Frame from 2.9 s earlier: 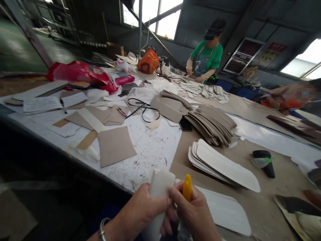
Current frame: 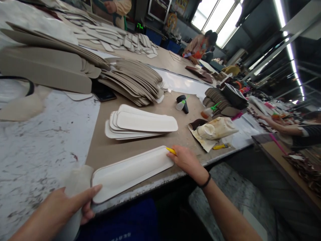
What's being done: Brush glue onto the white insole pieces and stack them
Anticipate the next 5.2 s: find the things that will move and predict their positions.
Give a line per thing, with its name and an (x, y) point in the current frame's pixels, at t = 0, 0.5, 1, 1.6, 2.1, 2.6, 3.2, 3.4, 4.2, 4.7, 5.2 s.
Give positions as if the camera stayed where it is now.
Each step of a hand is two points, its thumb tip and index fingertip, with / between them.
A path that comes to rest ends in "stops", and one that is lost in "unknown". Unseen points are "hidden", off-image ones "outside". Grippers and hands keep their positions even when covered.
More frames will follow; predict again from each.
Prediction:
yellow-handled glue brush: (177, 154) (177, 152) (189, 163) (179, 169) (186, 138) (194, 131) (129, 176) (145, 172) (135, 201) (126, 193) (171, 169)
bundle of thin white strips: (73, 201) (78, 193) (73, 203) (34, 217) (63, 162) (66, 198) (65, 214) (65, 215) (73, 203) (64, 214) (67, 209)
white insole piece: (132, 173) (132, 173) (137, 171) (124, 176) (138, 131) (147, 126) stops
thin white strip: (132, 173) (132, 173) (140, 170) (127, 175) (139, 131) (147, 126) stops
left hand: (102, 184)/(90, 210) (103, 183)/(86, 209) (103, 182)/(90, 205) (72, 186)/(42, 229) (90, 134)/(80, 156) (94, 179)/(74, 215) (97, 188)/(84, 215) (97, 188)/(84, 216) (103, 193)/(93, 209) (99, 191)/(92, 211) (101, 191)/(90, 211)
right hand: (169, 153)/(171, 155) (171, 152)/(171, 151) (174, 154)/(176, 157) (170, 153)/(175, 159) (175, 123)/(179, 129) (186, 119)/(185, 128) (123, 170)/(132, 170) (140, 166)/(145, 169) (129, 200)/(124, 202) (126, 185)/(126, 190) (167, 165)/(164, 168)

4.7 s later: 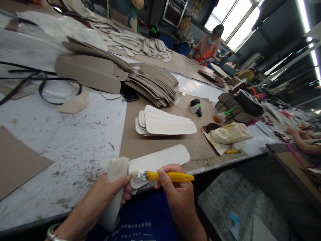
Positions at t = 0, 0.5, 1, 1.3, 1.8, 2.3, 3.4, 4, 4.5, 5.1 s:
yellow-handled glue brush: (162, 177) (197, 164) (204, 162) (193, 169) (139, 182) (142, 185) (156, 181) (183, 176) (152, 164) (147, 165)
bundle of thin white strips: (114, 187) (116, 184) (116, 181) (112, 184) (90, 207) (99, 207) (117, 208) (78, 223) (111, 201) (119, 190)
thin white strip: hidden hidden hidden hidden hidden hidden (148, 202) (176, 194) (167, 182) (170, 179)
left hand: (137, 174)/(131, 189) (139, 174)/(130, 189) (134, 176)/(130, 187) (134, 170)/(123, 189) (115, 187)/(121, 194) (120, 189)/(126, 187) (135, 183)/(129, 203) (99, 190)/(108, 185) (123, 196)/(118, 206) (138, 171)/(131, 180)
right hand: (163, 171)/(162, 175) (193, 160)/(190, 162) (202, 158)/(198, 159) (190, 164)/(185, 168) (110, 179)/(124, 182) (122, 173)/(129, 180) (138, 180)/(149, 183) (167, 177)/(176, 183) (143, 171)/(149, 173) (142, 169)/(146, 169)

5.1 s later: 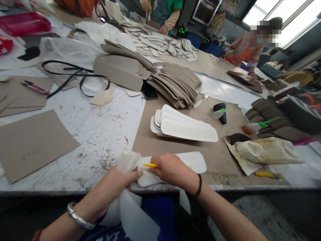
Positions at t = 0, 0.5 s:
yellow-handled glue brush: (155, 166) (204, 169)
thin white strip: (178, 187) (165, 172)
left hand: (146, 171)/(138, 177) (141, 171)/(127, 187)
right hand: (150, 169)/(154, 170) (192, 166)/(193, 170)

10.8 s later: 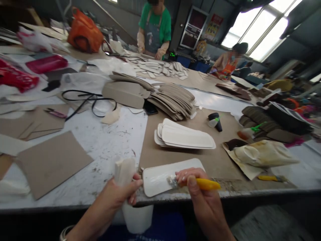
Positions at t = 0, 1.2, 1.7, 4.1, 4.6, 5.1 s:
yellow-handled glue brush: (194, 182) (169, 212) (198, 193) (204, 166) (203, 165) (208, 171)
bundle of thin white strips: (126, 184) hidden (121, 206) (138, 179) (135, 181) (132, 184)
thin white strip: hidden (153, 183) (192, 214) (165, 179) stops
right hand: (185, 176)/(179, 184) (154, 191)/(154, 193) (176, 184)/(186, 191) (195, 167)/(196, 168) (194, 166)/(196, 166) (204, 166)/(199, 165)

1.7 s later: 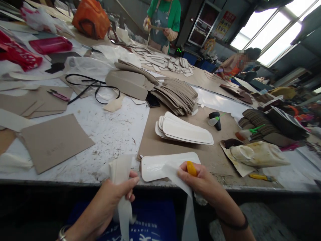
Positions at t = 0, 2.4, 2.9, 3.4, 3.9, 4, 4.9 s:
yellow-handled glue brush: (195, 179) (201, 160) (200, 159) (205, 164) (212, 173) (212, 174) (212, 177)
bundle of thin white strips: (122, 184) (139, 164) (136, 165) (133, 167) (129, 168) (124, 169) (118, 167)
white insole piece: (170, 166) (170, 166) (170, 166) (170, 166) (173, 164) (172, 164) (160, 168)
thin white strip: (188, 197) (163, 168) (161, 168) (162, 169) (172, 165) (172, 165) (159, 168)
left hand: (143, 176)/(138, 176) (152, 169)/(136, 179) unknown
right hand: (175, 169)/(183, 177) (193, 159)/(194, 161) (191, 159)/(193, 159) (201, 159)/(196, 159) (199, 157)/(204, 164) (201, 157)/(205, 165) (196, 162)/(200, 170)

